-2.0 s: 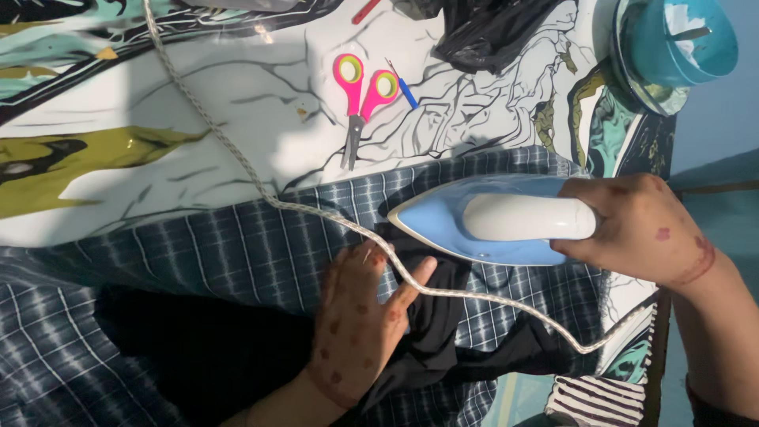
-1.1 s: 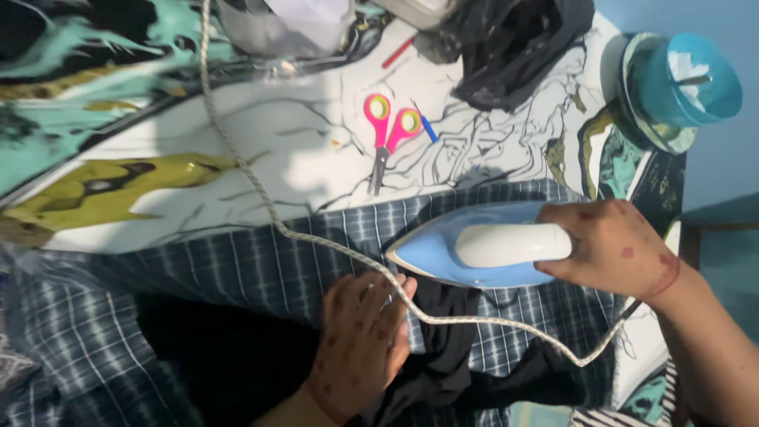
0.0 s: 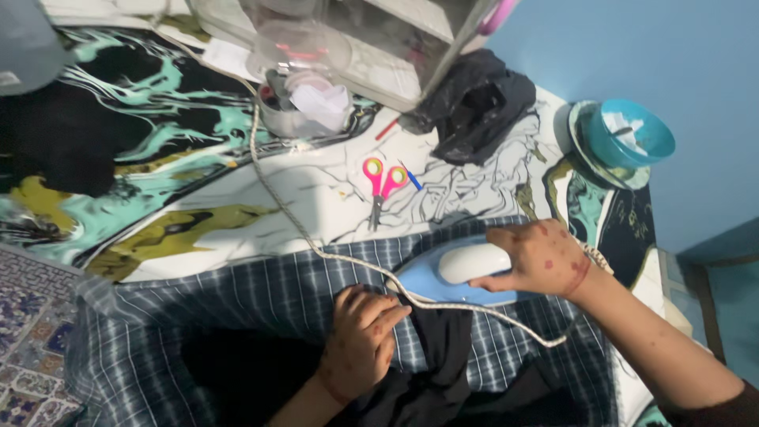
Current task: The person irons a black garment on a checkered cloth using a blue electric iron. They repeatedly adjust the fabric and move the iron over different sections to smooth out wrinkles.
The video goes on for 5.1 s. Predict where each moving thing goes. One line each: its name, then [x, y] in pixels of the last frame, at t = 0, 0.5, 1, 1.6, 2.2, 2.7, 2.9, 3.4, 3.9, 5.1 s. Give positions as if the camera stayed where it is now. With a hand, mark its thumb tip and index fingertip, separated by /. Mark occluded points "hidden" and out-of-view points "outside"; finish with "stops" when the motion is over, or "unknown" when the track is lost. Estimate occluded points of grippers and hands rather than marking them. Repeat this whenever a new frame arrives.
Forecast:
blue electric iron: [465, 272] [461, 265] [488, 261] [608, 194] [621, 228] [612, 221] stops
black garment: [362, 385] [362, 385] [362, 385] [362, 385] [362, 385] [362, 385] [375, 387] [383, 381] [392, 390] [419, 379]
left hand: [388, 331]/[406, 305] [395, 340]/[414, 312] [400, 336]/[417, 308] [405, 267]/[421, 240] [423, 279]/[419, 267] [419, 284]/[407, 276] [405, 284]/[399, 281] [425, 317]/[419, 306] [489, 356]/[486, 346] [461, 345]/[455, 334]
right hand: [475, 286]/[488, 238] [469, 280]/[489, 237] [481, 263]/[509, 230] [633, 224]/[631, 219] [624, 259]/[638, 241] [554, 306]/[564, 291] [466, 292]/[454, 273] [486, 308]/[491, 301] [499, 368]/[506, 346] [539, 352]/[543, 338]

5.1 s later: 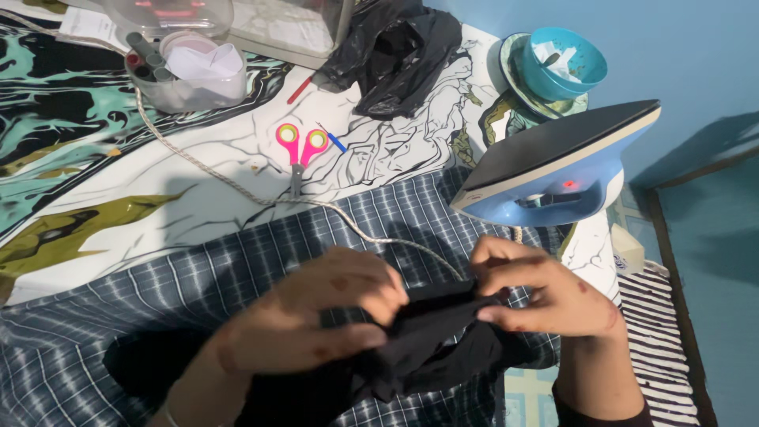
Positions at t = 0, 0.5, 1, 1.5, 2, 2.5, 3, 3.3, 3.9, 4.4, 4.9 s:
black garment: [374, 362] [380, 371] [380, 370] [380, 370] [380, 368] [378, 363] [347, 361] [357, 376] [341, 346] [370, 351] [362, 357]
left hand: [382, 341]/[377, 329] [432, 318]/[426, 306] [417, 314]/[413, 295] [429, 332]/[429, 324] [421, 335]/[403, 328] [405, 317]/[388, 294] [366, 283]/[349, 266] [384, 308]/[370, 278] [490, 350]/[488, 341] [444, 296]/[449, 275] [432, 299]/[438, 285]
right hand: [482, 324]/[486, 308] [480, 322]/[485, 311] [477, 315]/[478, 310] [473, 329]/[479, 319] [474, 330]/[482, 321] [474, 308]/[487, 298] [509, 292]/[512, 269] [548, 376]/[551, 349] [529, 375]/[538, 367] [523, 312]/[520, 300] [513, 306]/[520, 286]

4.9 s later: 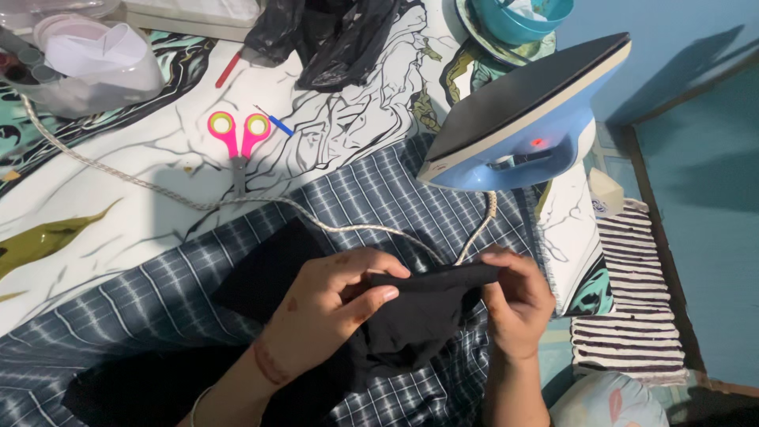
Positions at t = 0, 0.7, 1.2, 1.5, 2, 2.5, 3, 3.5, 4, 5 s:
blue electric iron: [522, 122] [522, 122] [522, 122] [519, 113] [426, 144] [408, 154] [404, 153] [421, 159] [374, 154] [392, 183]
black garment: [332, 356] [335, 346] [332, 327] [341, 328] [354, 323] [355, 322] [350, 313] [351, 316] [335, 326] [335, 326]
left hand: [393, 292]/[399, 274] [398, 272]/[392, 260] [385, 200]/[381, 192] [367, 219]/[354, 199] [364, 222]/[339, 204] [358, 229]/[333, 215] [347, 228]/[355, 212] [343, 230]/[353, 220] [298, 220]/[304, 225] [288, 286]/[253, 247]
right hand: [486, 280]/[492, 259] [448, 265]/[451, 235] [552, 193]/[582, 180] [567, 151]/[567, 135] [486, 169]/[491, 139] [476, 187]/[470, 153] [453, 192]/[471, 147] [459, 181]/[483, 143] [438, 188]/[445, 143] [419, 187]/[439, 139]

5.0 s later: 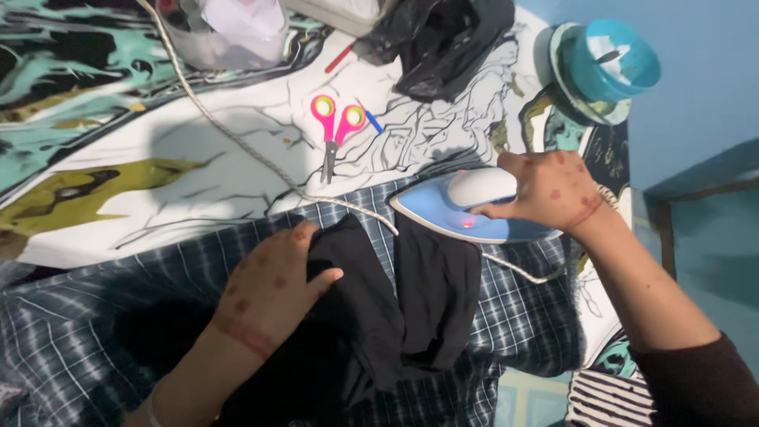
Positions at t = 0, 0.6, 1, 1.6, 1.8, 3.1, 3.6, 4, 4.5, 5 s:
blue electric iron: [472, 204] [658, 140] [684, 138] [680, 153] [683, 150] [642, 132] [665, 130] [632, 141] [568, 210] [637, 161]
black garment: [344, 332] [344, 332] [344, 332] [381, 325] [404, 324] [353, 333] [392, 326] [396, 331] [394, 327] [401, 317]
left hand: [337, 273]/[311, 227] [404, 162]/[403, 163] [426, 137]/[428, 134] [467, 229]/[467, 215] [501, 248]/[505, 235] [347, 240]/[327, 239] [442, 211]/[436, 204] [406, 231]/[395, 213] [409, 249]/[386, 218] [447, 170]/[453, 164]
right hand: [477, 213]/[508, 173] [703, 158]/[718, 131] [713, 173]/[734, 148] [741, 184]/[712, 194] outside/[735, 190] [731, 159]/[705, 177] [735, 171]/[717, 182] [695, 189]/[694, 192] [619, 211]/[635, 197] [677, 187]/[687, 175]

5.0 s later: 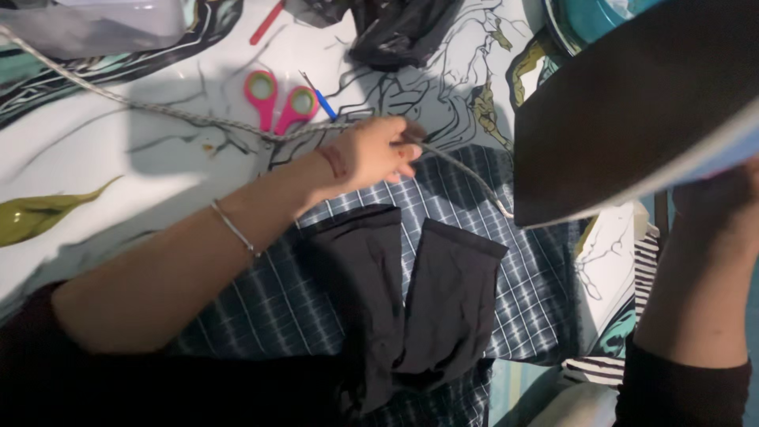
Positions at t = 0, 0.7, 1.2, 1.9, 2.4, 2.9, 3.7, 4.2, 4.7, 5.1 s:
blue electric iron: [640, 119] [508, 189] [493, 183] [487, 186] [492, 130] [501, 161] [515, 146] [516, 149] stops
black garment: [374, 338] [374, 338] [371, 337] [369, 341] [360, 312] [332, 294] [390, 344] [383, 346] stops
left hand: [416, 148]/[424, 138] [324, 174]/[299, 185] [375, 230]/[360, 219] [343, 230]/[332, 206] [316, 216]/[320, 210] [308, 215]/[310, 220] [411, 228]/[406, 221] [411, 237]/[404, 215] [422, 242]/[407, 234] [417, 229]/[412, 222]
right hand: [687, 150]/[699, 134] [550, 189]/[555, 155] [536, 183]/[551, 151] [526, 181]/[540, 150] [528, 139]/[555, 80] [507, 122]/[545, 83] [568, 155]/[587, 137] [572, 157]/[591, 143] stops

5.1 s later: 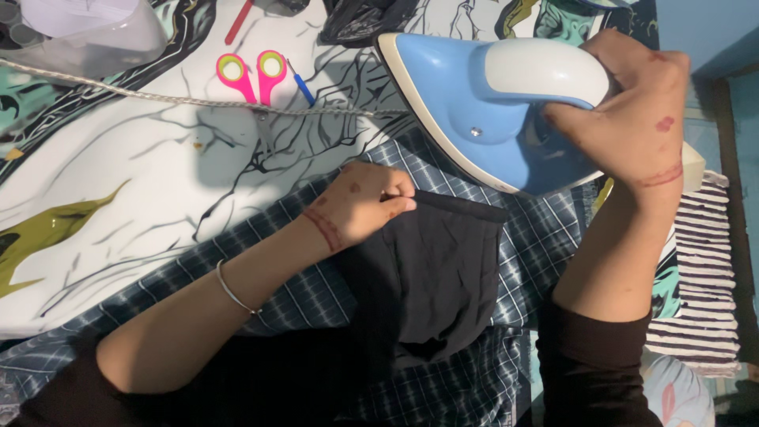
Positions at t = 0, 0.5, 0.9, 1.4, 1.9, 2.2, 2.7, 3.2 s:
blue electric iron: [504, 107] [507, 106] [500, 113] [451, 164] [446, 172] [441, 174] [441, 169] [483, 147]
black garment: [379, 320] [381, 322] [372, 323] [362, 330] [361, 332] [357, 334] [358, 335] [366, 327]
left hand: [412, 205]/[407, 199] [397, 211]/[399, 195] [366, 209]/[352, 192] [326, 242]/[311, 230] [321, 261]/[308, 246] [317, 260]/[307, 248] [315, 259]/[316, 252] [344, 219]/[343, 209]
right hand: [559, 103]/[579, 83] [560, 105]/[580, 79] [545, 101]/[567, 79] [490, 154]/[494, 120] [496, 168]/[477, 142] [481, 169]/[469, 150] [488, 144]/[472, 136] [530, 126]/[523, 109]

